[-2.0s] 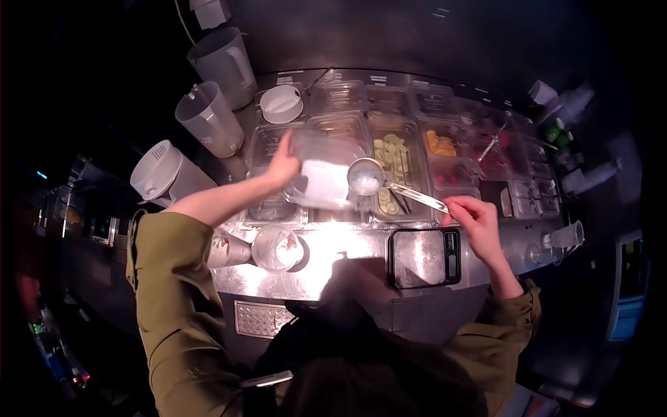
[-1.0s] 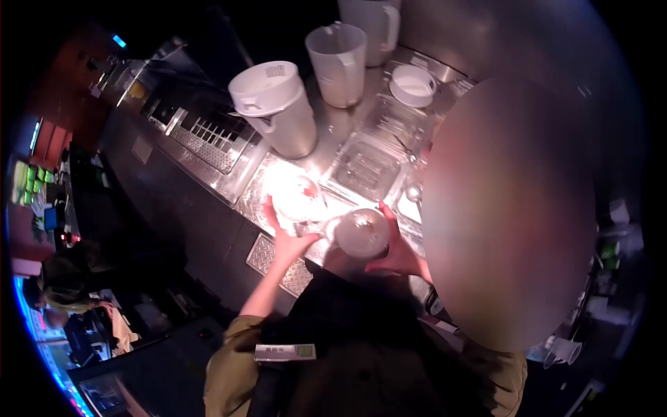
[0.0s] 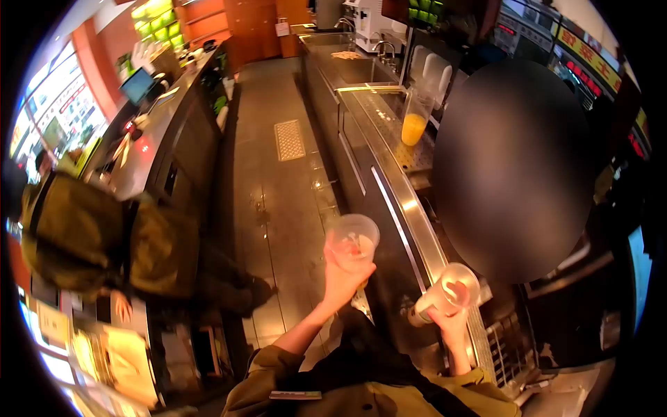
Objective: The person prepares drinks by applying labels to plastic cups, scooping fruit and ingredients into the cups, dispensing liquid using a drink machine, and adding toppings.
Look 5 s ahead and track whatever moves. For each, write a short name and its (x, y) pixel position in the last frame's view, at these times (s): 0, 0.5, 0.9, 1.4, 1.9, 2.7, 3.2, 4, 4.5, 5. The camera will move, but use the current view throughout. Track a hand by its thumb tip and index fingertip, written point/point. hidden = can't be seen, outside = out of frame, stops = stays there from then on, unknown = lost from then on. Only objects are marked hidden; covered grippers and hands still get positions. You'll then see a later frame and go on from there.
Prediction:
frosted cup with toppings: (352, 243) (291, 60) (314, 40) (322, 37) hidden hidden hidden hidden hidden hidden
frosted cup with toppings: (448, 293) (330, 61) (325, 39) (333, 37) hidden hidden hidden hidden hidden hidden
left hand: (371, 267)/(331, 233) (300, 61)/(283, 57) (317, 44)/(308, 38) (317, 43)/(309, 40) (329, 109)/(336, 115) outside unknown
right hand: (428, 312)/(455, 282) (324, 67)/(336, 60) (320, 43)/(331, 41) (329, 46)/(341, 44) (328, 114)/(333, 118) (252, 382)/(247, 380) unknown

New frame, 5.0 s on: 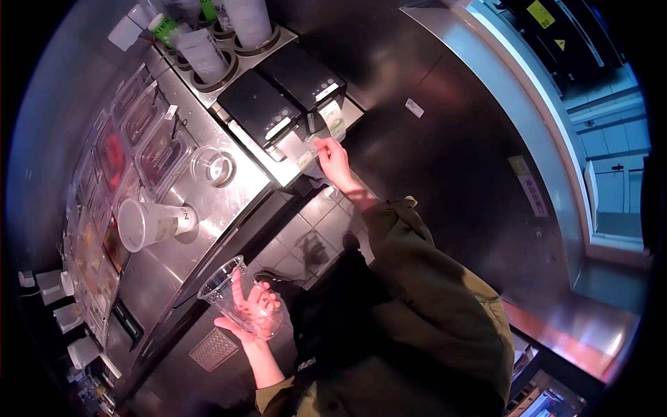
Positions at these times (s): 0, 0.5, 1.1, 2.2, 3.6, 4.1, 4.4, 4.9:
short clear plastic cup: (242, 298) (299, 278) (308, 258) (312, 219) (158, 261) stops
strip of printed labels: (333, 121) (331, 121) (364, 150) (377, 134) (363, 147) (333, 125) stops
white and green label: hidden hidden (381, 185) (350, 234) hidden hidden hidden hidden
white and green label: hidden hidden hidden hidden (386, 179) (488, 134) (316, 57) (288, 20)
short clear plastic cup: hidden hidden hidden hidden hidden (172, 29) (188, 40) (157, 11)
left hand: (213, 323)/(233, 270) (263, 306)/(276, 260) (273, 284)/(285, 245) (290, 232)/(289, 217) (236, 250)/(210, 246) (163, 39)/(161, 41) (193, 24)/(178, 26) (154, 1)/(144, 5)
right hand: (323, 149)/(321, 145) (345, 115)/(345, 109) (380, 143)/(373, 136) (345, 232)/(339, 182) (391, 165)/(388, 156) (513, 131)/(515, 129) (344, 39)/(348, 40) (304, 6)/(304, 4)

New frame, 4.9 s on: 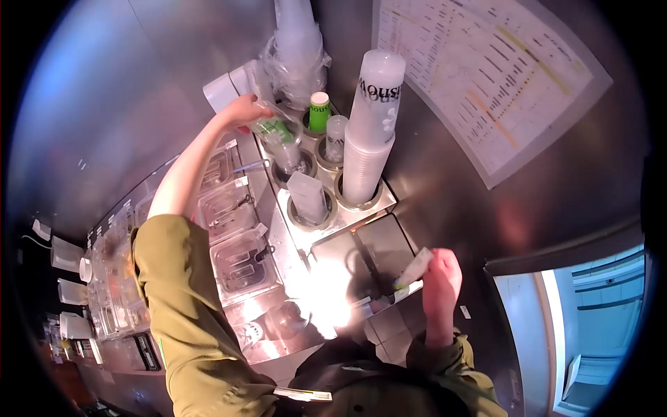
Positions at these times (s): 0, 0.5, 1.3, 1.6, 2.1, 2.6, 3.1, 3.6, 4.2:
white and green label: (414, 269) (327, 322) outside hidden hidden hidden hidden hidden hidden
short clear plastic cup: (271, 121) (263, 277) outside (231, 411) (181, 349) (189, 350) stops
short clear plastic cup: hidden (265, 190) outside (361, 286) (349, 264) stops
tall frosted plastic cup: (228, 335) (228, 335) (228, 335) (228, 335) (228, 335) (222, 331) outside (111, 364) (103, 312)
clear square bin lid: hidden hidden hidden (131, 269) (131, 269) (131, 269) (131, 269) (128, 264) (134, 296)
left hand: (273, 112)/(257, 98) (281, 352)/(195, 307) outside/(327, 415) (248, 416)/(210, 407) (190, 353)/(170, 363) (257, 345)/(224, 341) outside (98, 359)/(103, 350) (92, 300)/(103, 298)
right hand: (431, 260)/(431, 255) (363, 319)/(372, 281) outside (385, 315)/(383, 315) (365, 299)/(362, 291) (366, 342)/(363, 338) (190, 362)/(184, 350) (138, 264)/(135, 259) (147, 220)/(149, 213)

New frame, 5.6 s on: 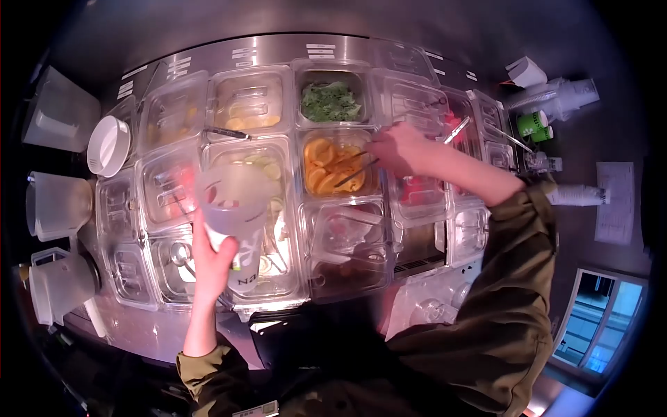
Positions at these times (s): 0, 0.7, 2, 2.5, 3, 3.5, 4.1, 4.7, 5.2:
tall frosted plastic cup: (238, 224) (330, 184) (258, 194) (298, 190) (341, 193) (202, 224) (143, 335) (128, 345) (140, 323)
metal tongs: (360, 167) (378, 196) (374, 156) (415, 156) (358, 232) (376, 184) (255, 271) (196, 308) (223, 233)
orange slice: (331, 179) (317, 198) hidden hidden hidden (212, 229) (153, 324) (143, 333) (148, 320)
bunch of orange slices: (331, 162) hidden (347, 156) (360, 135) (337, 219) (211, 230) (153, 326) (138, 337) (140, 319)
long clear bin lid: (261, 214) (261, 214) (261, 214) (261, 214) (261, 214) (261, 214) (247, 245) (188, 321) (238, 58)
left hand: (235, 237)/(212, 193) (322, 216)/(283, 152) (268, 227)/(220, 182) (306, 230)/(264, 181) (349, 216)/(314, 177) (236, 250)/(150, 230) (150, 342)/(115, 342) (149, 363)/(108, 354) (150, 329)/(110, 325)
right hand: (389, 162)/(377, 153) (442, 173)/(421, 146) (410, 164)/(396, 148) (463, 176)/(452, 149) (412, 217)/(387, 189) (415, 195)/(413, 168) (261, 239)/(253, 238) (236, 288)/(230, 270) (266, 58)/(267, 44)

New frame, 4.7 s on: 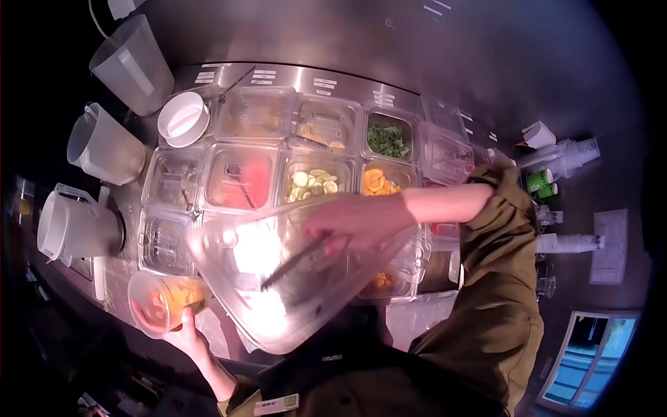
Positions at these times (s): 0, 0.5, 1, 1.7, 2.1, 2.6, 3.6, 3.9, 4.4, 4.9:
strip of printed labels: hidden hidden hidden hidden hidden hidden (532, 317) (527, 312) (518, 312) (519, 307)
tall frosted plastic cup: (167, 301) (186, 280) (200, 270) (285, 224) (158, 308) (111, 310) hidden hidden hidden hidden
metal tongs: (300, 257) (315, 214) (324, 188) (340, 200) (439, 191) hidden hidden hidden hidden hidden
orange slice: (179, 297) (185, 278) (208, 277) (273, 236) (175, 297) hidden hidden hidden hidden hidden
bunch of orange slices: (181, 295) (186, 276) (209, 274) (275, 234) (177, 296) (112, 310) hidden hidden hidden hidden
long clear bin lid: (292, 266) (325, 86) (333, 88) (333, 88) (333, 88) hidden hidden hidden hidden hidden
lime slice: hidden hidden (311, 192) (287, 233) (162, 300) hidden hidden hidden hidden hidden
left hand: (195, 320)/(140, 303) (207, 286)/(148, 276) (232, 288)/(171, 262) (298, 250)/(252, 205) (168, 306)/(134, 318) (114, 306)/(95, 317) (531, 377)/(537, 371) (563, 356)/(570, 348) (569, 331)/(575, 323) (578, 275)/(580, 268)
right hand: (332, 250)/(325, 238) (347, 93)/(350, 82) (339, 194)/(348, 185) (380, 215)/(392, 194) (448, 200)/(455, 192) (459, 186)/(454, 166) (521, 325)/(522, 323) (528, 315)/(529, 313) (512, 320)/(514, 318) (523, 320)/(523, 317)

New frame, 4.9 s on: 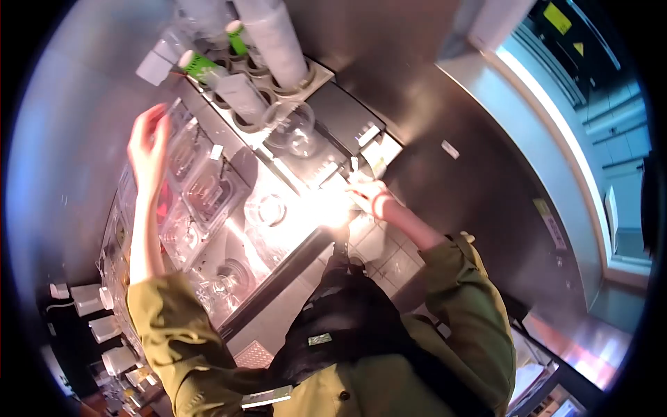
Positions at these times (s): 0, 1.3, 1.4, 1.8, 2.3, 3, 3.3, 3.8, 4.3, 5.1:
strip of printed labels: (374, 158) (374, 158) (374, 158) (374, 158) (374, 158) (376, 159) (379, 172) (379, 155) (375, 154) (370, 145)
white and green label: (356, 179) (341, 115) (354, 102) (206, 112) (145, 266) (227, 267) (230, 275) hidden hidden hidden
tall frosted plastic cup: hidden (230, 15) (199, 7) (105, 99) (147, 288) (214, 272) (215, 277) (215, 277) hidden hidden
tall frosted plastic cup: hidden (251, 46) (251, 46) (251, 46) (251, 46) (251, 46) (251, 46) (251, 46) (249, 48) (216, 5)
left hand: (164, 119)/(162, 106) outside outside (140, 199)/(89, 203) (212, 326)/(199, 357) (225, 266)/(196, 279) (257, 308)/(220, 308) (228, 25)/(223, 24) (249, 29)/(247, 26) outside
right hand: (351, 194)/(347, 190) (368, 105)/(370, 101) (373, 97)/(376, 89) (174, 77)/(188, 55) (128, 317)/(123, 227) (391, 163)/(392, 156) (385, 172)/(383, 164) (394, 165)/(390, 159) (386, 161)/(386, 158) (381, 151)/(377, 141)

